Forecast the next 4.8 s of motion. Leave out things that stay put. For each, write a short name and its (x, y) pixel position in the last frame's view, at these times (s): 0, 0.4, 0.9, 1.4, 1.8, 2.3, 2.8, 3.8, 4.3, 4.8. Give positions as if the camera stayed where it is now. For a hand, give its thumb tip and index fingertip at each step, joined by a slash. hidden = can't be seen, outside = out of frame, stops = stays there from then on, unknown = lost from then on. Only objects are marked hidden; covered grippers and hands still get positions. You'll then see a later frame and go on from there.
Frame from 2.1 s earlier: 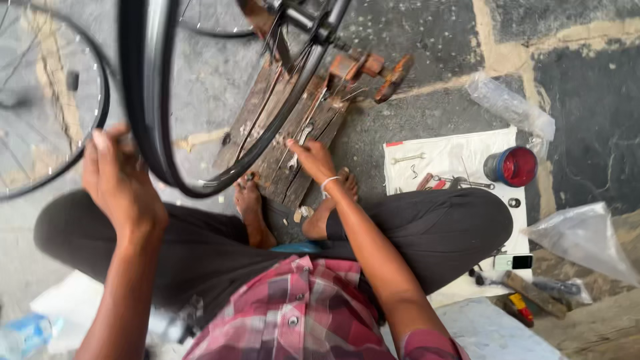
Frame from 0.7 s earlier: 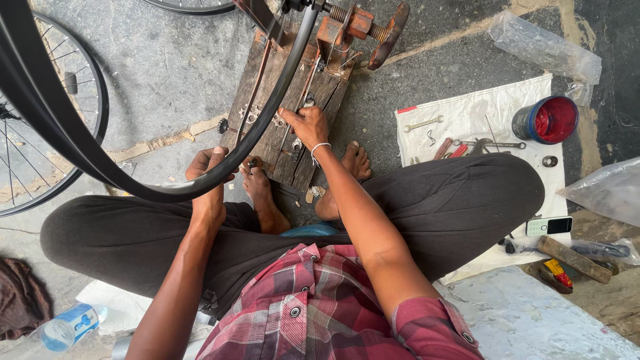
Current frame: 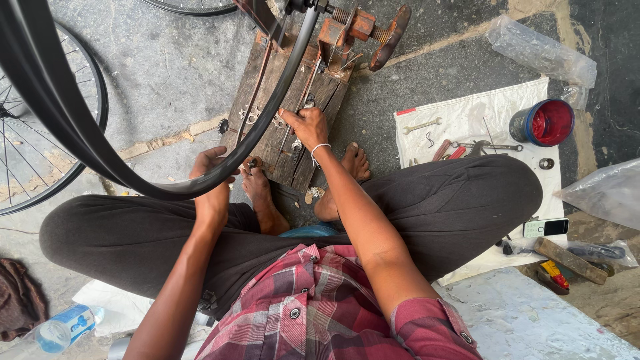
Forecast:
black spoked bicycle wheel: (180, 65) (181, 62) (181, 58) (179, 60) (186, 61) (212, 28) outside outside (234, 46) (222, 73)
round metal spoke wrench: hidden hidden hidden hidden hidden (236, 137) hidden hidden (311, 100) hidden
left hand: (229, 156)/(226, 148) (242, 163)/(229, 153) (151, 175)/(115, 160) (213, 175)/(194, 168) (245, 162)/(233, 148) (217, 181)/(183, 158) (160, 146)/(103, 89) (118, 64)/outside (158, 150)/(181, 152) (204, 156)/(216, 157)
right hand: (280, 112)/(295, 131) (281, 111)/(296, 130) (282, 110)/(296, 130) (280, 111)/(297, 130) (281, 114)/(298, 133) (241, 152)/(244, 131) (146, 120)/(111, 76) (129, 32)/outside (307, 100)/(309, 101) (295, 106)/(316, 127)

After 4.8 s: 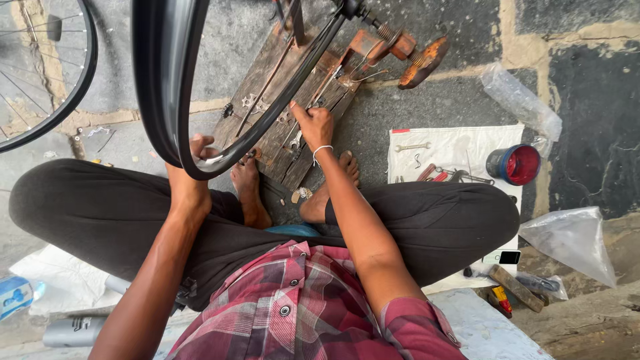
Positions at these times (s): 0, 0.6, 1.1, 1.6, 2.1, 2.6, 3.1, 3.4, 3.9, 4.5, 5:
black spoked bicycle wheel: (235, 55) (226, 58) (228, 56) (231, 49) (277, 6) outside outside (270, 92) (252, 72) (237, 75) (235, 73)
round metal spoke wrench: hidden hidden hidden (298, 113) (228, 125) (281, 87) (331, 51) (359, 31) hidden hidden hidden
left hand: (199, 137)/(210, 141) (234, 160)/(230, 150) (249, 154)/(233, 138) (224, 160)/(206, 146) (219, 164)/(171, 115) (212, 109)/(161, 37) (233, 100)/(192, 2) (249, 61)/(249, 40) (141, 103)/(155, 100) (233, 132)/(236, 134) (254, 142)/(240, 127)
right hand: (293, 103)/(310, 128) (293, 102)/(308, 127) (293, 102)/(306, 127) (295, 111)/(309, 130) (222, 134)/(220, 102) (194, 67)/(217, 31) (217, 87)/(237, 43) (361, 59)/(359, 58) (299, 109)/(319, 127) (295, 98)/(318, 120) (295, 97)/(314, 121)

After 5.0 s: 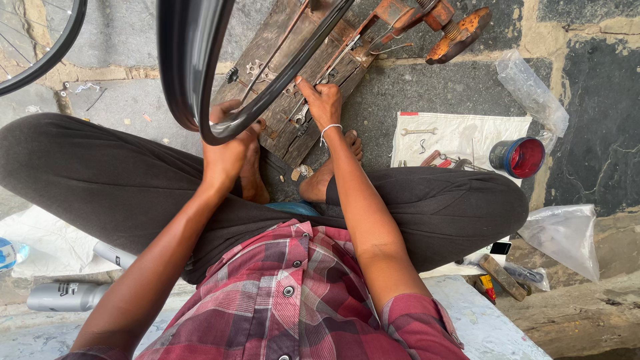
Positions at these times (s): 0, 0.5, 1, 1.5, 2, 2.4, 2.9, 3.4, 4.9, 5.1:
black spoked bicycle wheel: (240, 45) (245, 43) (251, 31) (254, 34) (248, 35) (260, 39) (271, 29) outside outside outside
left hand: (254, 124)/(240, 105) (261, 121)/(246, 105) (233, 122)/(219, 111) (206, 99)/(110, 14) (238, 132)/(223, 116) (253, 130)/(238, 111) (205, 157)/(170, 126) (233, 98)/outside (163, 127)/(172, 115) (129, 99)/(155, 112)
right hand: (298, 80)/(315, 107) (298, 79)/(316, 107) (296, 78)/(314, 105) (296, 79)/(314, 107) (296, 80)/(317, 106) (298, 81)/(316, 109) (296, 107)/(308, 115) (235, 29)/outside (352, 127)/(347, 129) (331, 167)/(332, 168)

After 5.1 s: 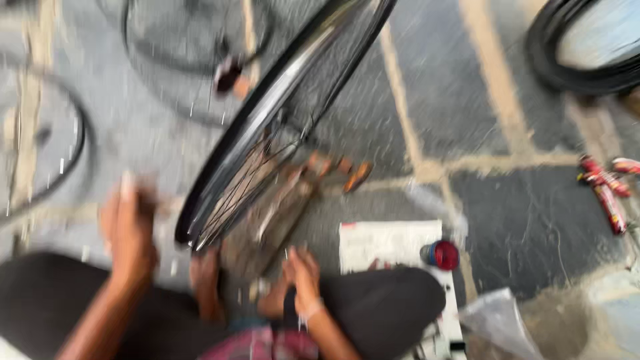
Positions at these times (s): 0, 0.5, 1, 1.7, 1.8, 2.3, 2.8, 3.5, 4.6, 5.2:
black spoked bicycle wheel: (285, 115) (329, 107) (351, 106) (349, 104) (350, 105) (348, 105) (349, 103) (328, 109) (196, 114) (198, 115)
round metal spoke wrench: hidden (280, 236) (279, 234) (282, 233) (282, 234) (280, 234) (280, 229) hidden (249, 189) (248, 190)
left hand: (134, 176)/(151, 188) (247, 170)/(236, 174) (262, 173)/(238, 181) (262, 172)/(240, 179) (262, 172)/(240, 180) (260, 172)/(238, 182) (261, 171)/(239, 180) (249, 170)/(236, 175) (200, 214)/(199, 217) (208, 224)/(202, 218)
right hand: (292, 250)/(292, 250) (281, 234)/(280, 237) (281, 233)/(281, 235) (283, 231)/(283, 235) (282, 231)/(282, 234) (281, 233)/(280, 235) (278, 230)/(280, 233) (259, 198)/(263, 187) (247, 197)/(251, 191) (245, 199)/(248, 192)

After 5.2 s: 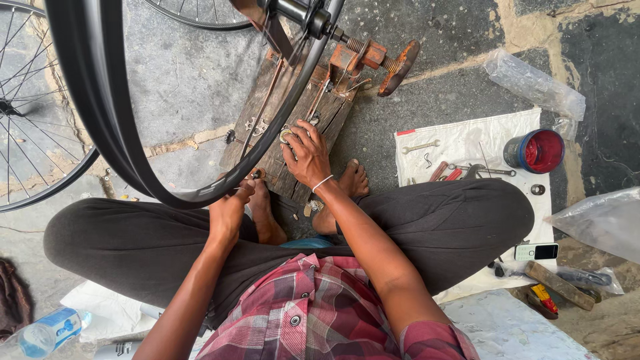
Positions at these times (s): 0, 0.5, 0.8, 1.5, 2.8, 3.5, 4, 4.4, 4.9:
black spoked bicycle wheel: (200, 75) (204, 73) (209, 70) (213, 76) (232, 46) (211, 47) (208, 37) (229, 34) outside
round metal spoke wrench: (285, 136) (285, 136) (284, 134) (288, 134) (256, 141) hidden hidden hidden (359, 58)
left hand: (253, 183)/(248, 178) (251, 176)/(232, 161) (241, 177)/(229, 165) (179, 147)/(133, 126) (215, 193)/(178, 170) (181, 125)/(139, 74) (171, 106)/(134, 46) (210, 27)/outside (135, 148)/(160, 111)
right hand: (285, 146)/(287, 138) (284, 145)/(287, 137) (283, 145)/(284, 136) (287, 144)/(289, 136) (254, 157)/(260, 142) (171, 96)/(170, 60) (160, 85)/(189, 42) outside (364, 63)/(364, 64)

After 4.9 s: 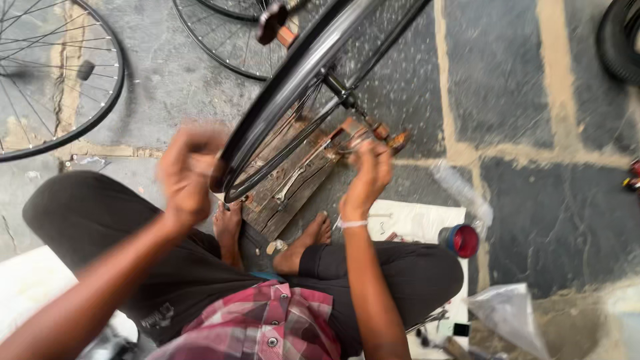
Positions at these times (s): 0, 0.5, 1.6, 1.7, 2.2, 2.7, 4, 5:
black spoked bicycle wheel: (315, 85) (272, 134) (238, 144) (239, 144) (237, 143) (242, 143) (258, 147) (289, 127)
round metal spoke wrench: (360, 142) (286, 198) (277, 188) (278, 188) (278, 188) (278, 188) (279, 189) (270, 189)
left hand: (207, 157)/(225, 138) (168, 173)/(180, 176) (223, 190)/(227, 199) (224, 191)/(227, 200) (224, 194)/(225, 200) (245, 212)/(234, 197) (233, 195)/(219, 184) (247, 213)/(220, 181)
right hand: (363, 145)/(363, 147) (282, 203)/(288, 199) (275, 196)/(278, 190) (275, 196)/(278, 190) (276, 196)/(278, 190) (275, 196)/(278, 191) (276, 195)/(279, 190) (268, 203)/(278, 189)

